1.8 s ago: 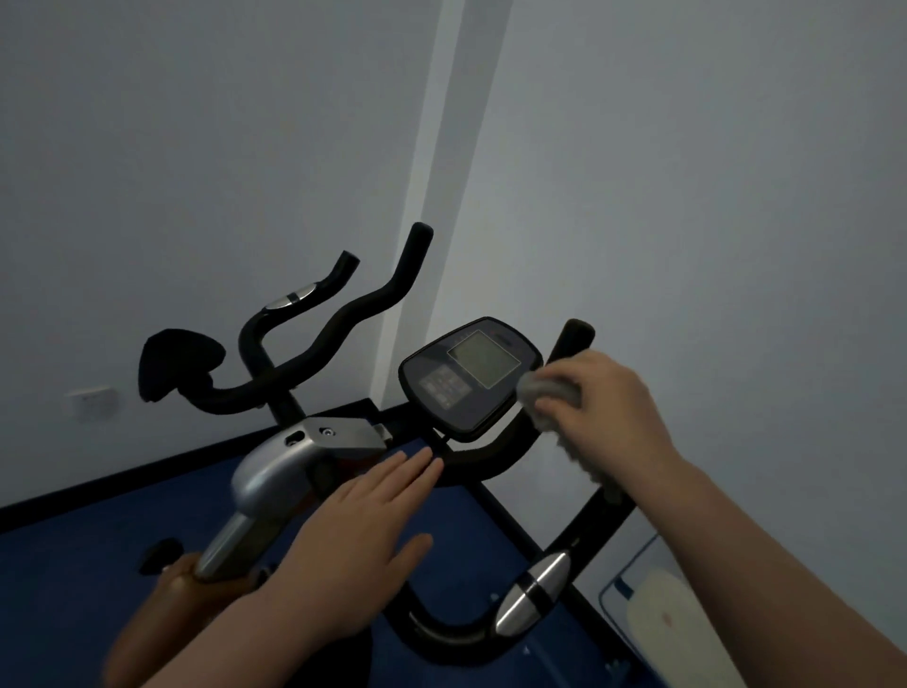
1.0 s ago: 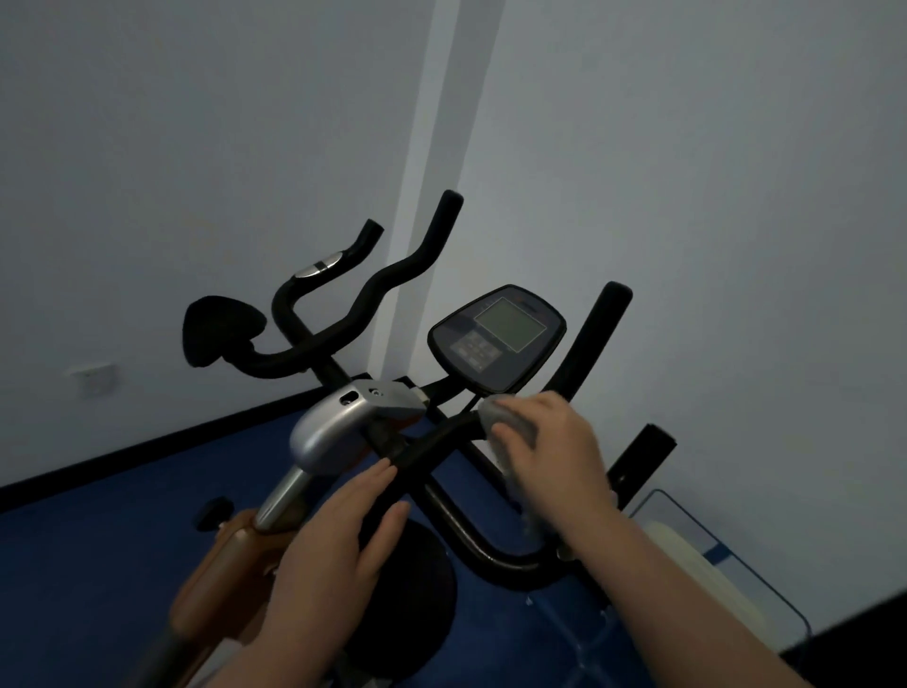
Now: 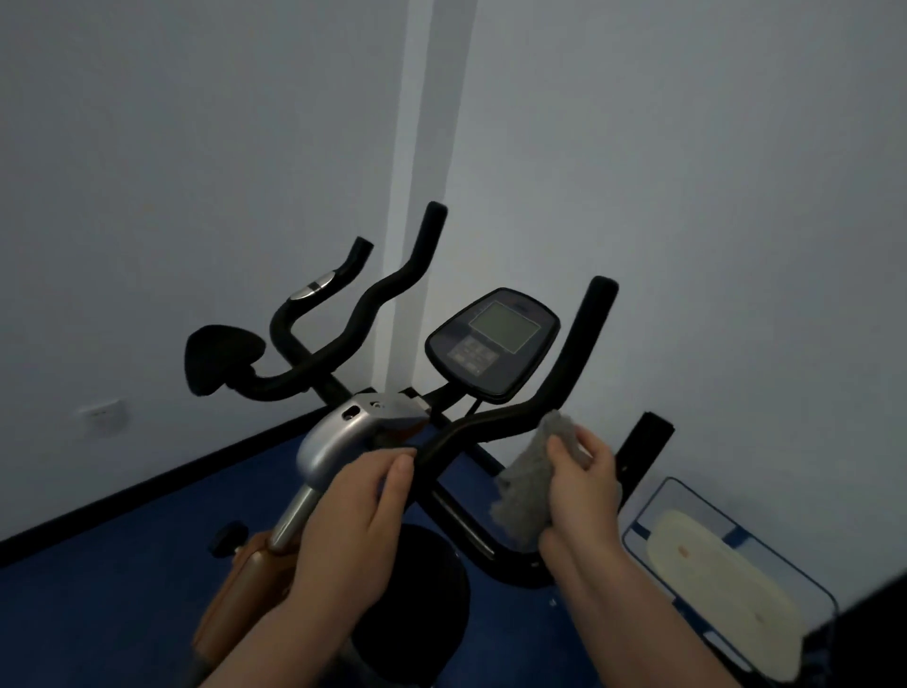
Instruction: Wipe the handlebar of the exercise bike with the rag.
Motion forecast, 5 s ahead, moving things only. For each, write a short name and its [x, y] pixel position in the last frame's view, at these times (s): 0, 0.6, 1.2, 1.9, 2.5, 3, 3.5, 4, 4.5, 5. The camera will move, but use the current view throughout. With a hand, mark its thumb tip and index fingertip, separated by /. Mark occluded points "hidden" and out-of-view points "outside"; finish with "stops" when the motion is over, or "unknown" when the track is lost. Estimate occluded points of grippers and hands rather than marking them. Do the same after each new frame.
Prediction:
grey rag: [536, 479] [492, 482] [507, 405] [496, 410] [447, 446] [457, 508] [533, 389] [652, 304] [607, 337] [580, 366]
left hand: [403, 459]/[430, 458] [418, 468]/[433, 457] [415, 462]/[433, 467] [394, 539]/[387, 485] [393, 534]/[386, 484] [393, 530]/[385, 484] [451, 451]/[452, 416] [529, 389]/[538, 377] [547, 383]/[548, 379] [554, 389]/[557, 380]
right hand: [548, 435]/[563, 420] [491, 458]/[486, 453] [499, 409]/[504, 382] [486, 399]/[470, 375] [444, 455]/[431, 425] [458, 507]/[430, 489] [536, 387]/[524, 362] [633, 290]/[639, 268] [597, 338]/[605, 315] [570, 374]/[577, 339]

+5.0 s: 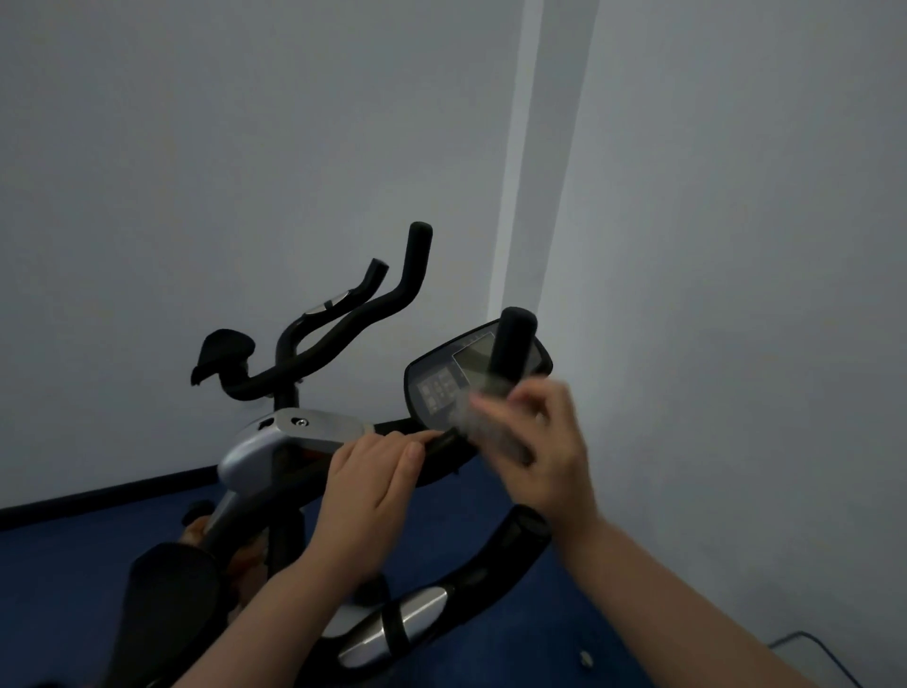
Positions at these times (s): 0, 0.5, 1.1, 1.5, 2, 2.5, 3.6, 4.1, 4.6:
grey rag: [489, 421] [483, 455] [534, 447] [530, 445] [544, 418] [555, 376] [521, 407] [496, 421] [469, 425]
left hand: [411, 442]/[449, 432] [417, 458]/[441, 435] [416, 453]/[443, 434] [416, 454]/[441, 434] [415, 454]/[441, 435] [414, 455]/[441, 434] [419, 457]/[443, 434] [421, 455]/[444, 431] [370, 494]/[411, 423]
right hand: [479, 429]/[484, 385] [479, 465]/[472, 431] [527, 394]/[513, 387] [525, 402]/[509, 385] [542, 372]/[533, 350] [555, 358]/[569, 326] [513, 401]/[540, 353] [503, 425]/[489, 393] [429, 420]/[442, 400]

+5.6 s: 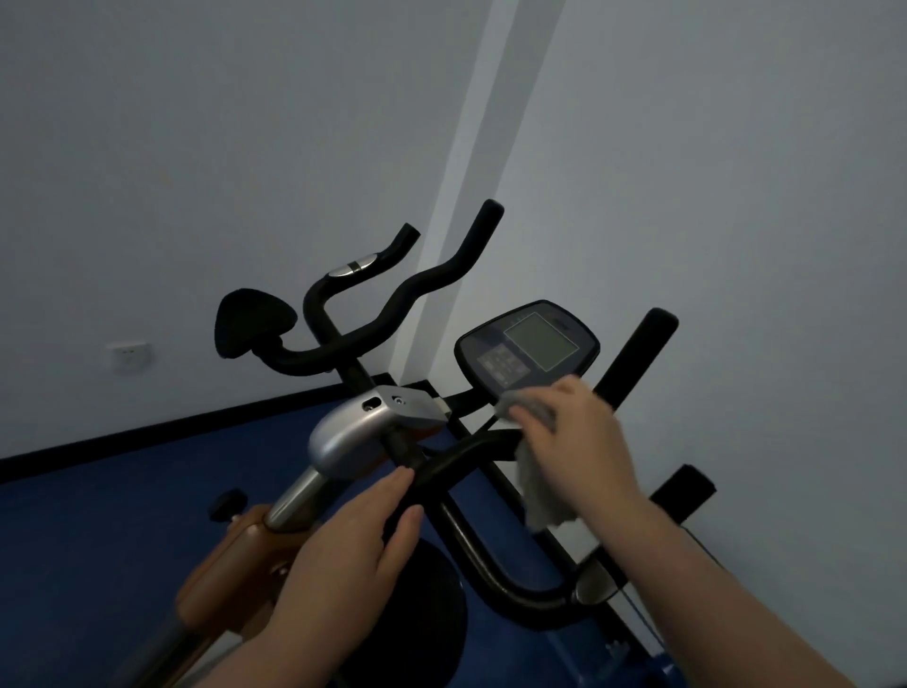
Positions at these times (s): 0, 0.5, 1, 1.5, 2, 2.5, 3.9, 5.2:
grey rag: [534, 454] [517, 441] [425, 402] [409, 445] [397, 435] [407, 448] [425, 440] [464, 404]
left hand: [419, 509]/[421, 458] [384, 508]/[400, 472] [384, 489]/[407, 483] [378, 495]/[398, 485] [379, 495]/[400, 486] [384, 496]/[404, 491] [390, 509]/[404, 488] [398, 363]/[413, 352]
right hand: [512, 403]/[506, 387] [493, 402]/[483, 390] [422, 398]/[405, 378] [405, 444]/[388, 436] [392, 428]/[390, 423] [404, 448]/[392, 444] [419, 441]/[413, 438] [466, 399]/[454, 387]

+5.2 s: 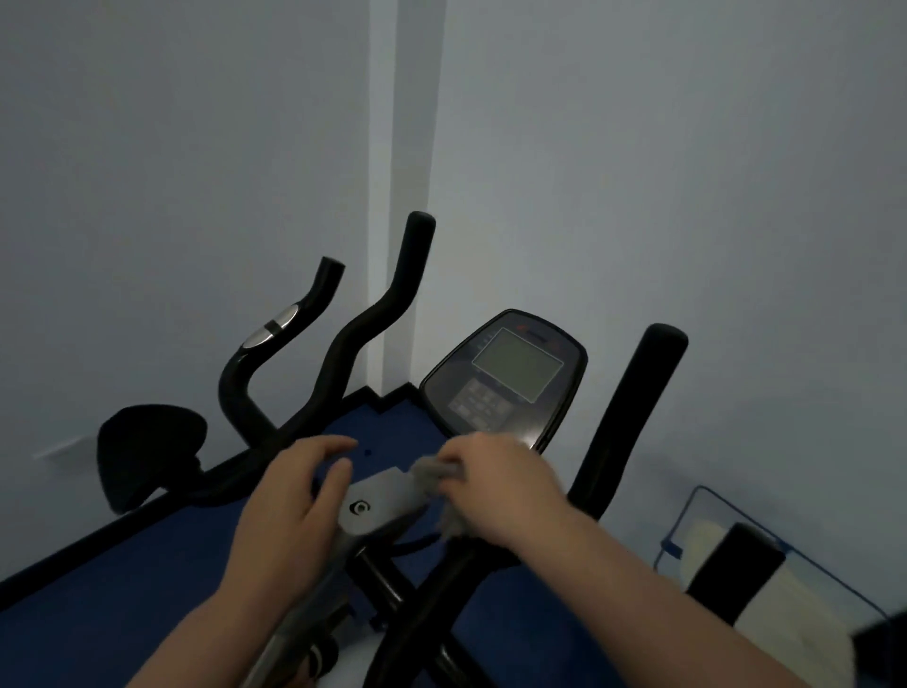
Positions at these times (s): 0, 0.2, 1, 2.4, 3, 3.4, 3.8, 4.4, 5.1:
grey rag: [442, 487] [493, 386] [496, 402] [515, 392] [518, 332] [464, 419] [499, 540] [501, 519] [454, 619]
left hand: [347, 463]/[362, 442] [368, 463]/[380, 441] [377, 479]/[371, 508] [375, 475]/[370, 509] [376, 466]/[365, 506] [369, 472]/[363, 513] [386, 666]/[409, 584] outside/[375, 648] outside/[320, 685]
right hand: [443, 481]/[426, 465] [495, 377]/[488, 358] [481, 435]/[484, 381] [486, 437]/[504, 373] [473, 362]/[503, 317] [457, 402]/[443, 386] [499, 558]/[486, 500] [521, 523]/[486, 475] [479, 606]/[415, 576]

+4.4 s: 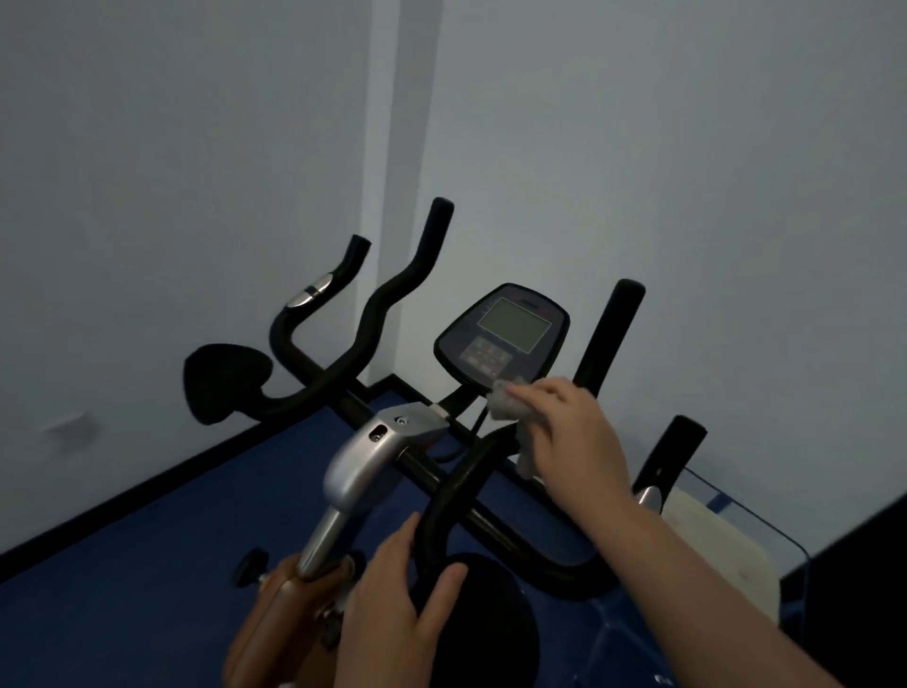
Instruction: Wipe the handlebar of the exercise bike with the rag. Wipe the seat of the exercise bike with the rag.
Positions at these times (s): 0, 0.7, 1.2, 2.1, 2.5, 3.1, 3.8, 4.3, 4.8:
grey rag: [516, 416] [485, 483] [516, 548] outside outside hidden hidden hidden hidden
left hand: [469, 569]/[427, 506] [460, 580]/[392, 525] [449, 579]/[397, 533] outside outside unknown
right hand: [531, 418]/[505, 385] [502, 475]/[457, 453] [551, 548]/[508, 562] outside outside unknown

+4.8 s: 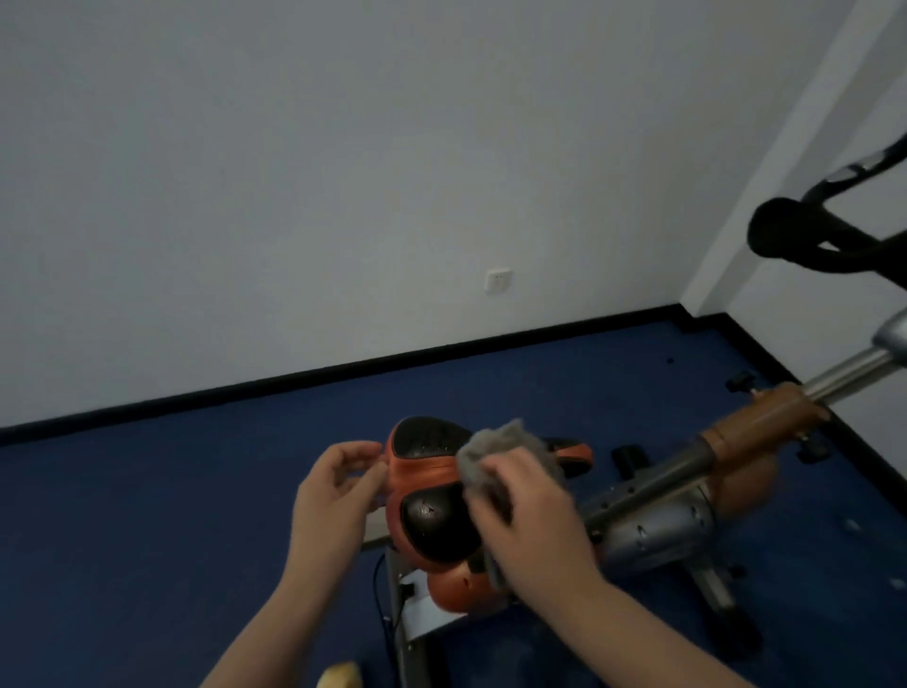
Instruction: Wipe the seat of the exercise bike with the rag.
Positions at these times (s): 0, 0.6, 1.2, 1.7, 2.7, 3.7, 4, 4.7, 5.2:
grey rag: [499, 461] [442, 475] [440, 476] [490, 461] [501, 443] [395, 432] [395, 428] [453, 455] [486, 461]
left hand: [383, 464]/[382, 453] [397, 450]/[410, 407] [400, 471]/[394, 405] [405, 464]/[398, 406] [408, 468]/[384, 421] [401, 489]/[370, 466] [411, 488]/[376, 469] [410, 496]/[383, 435] [418, 434]/[439, 407]
right hand: [461, 487]/[462, 476] [448, 469]/[475, 429] [431, 479]/[479, 452] [487, 455]/[537, 442] [493, 420]/[496, 431] [391, 426]/[390, 430] [387, 419]/[392, 430] [453, 464]/[433, 425] [439, 474]/[483, 432]

